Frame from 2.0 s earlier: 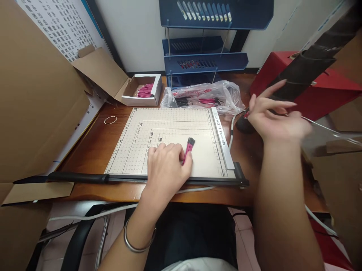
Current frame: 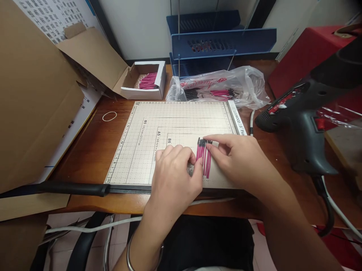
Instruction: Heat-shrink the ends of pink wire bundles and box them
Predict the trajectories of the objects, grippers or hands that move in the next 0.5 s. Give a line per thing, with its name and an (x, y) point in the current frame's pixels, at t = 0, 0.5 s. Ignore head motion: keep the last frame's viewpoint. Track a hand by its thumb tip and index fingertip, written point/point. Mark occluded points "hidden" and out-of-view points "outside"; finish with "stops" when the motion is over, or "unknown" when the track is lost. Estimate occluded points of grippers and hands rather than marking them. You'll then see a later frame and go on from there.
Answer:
left hand: (196, 159)/(193, 169) (202, 165)/(203, 149)

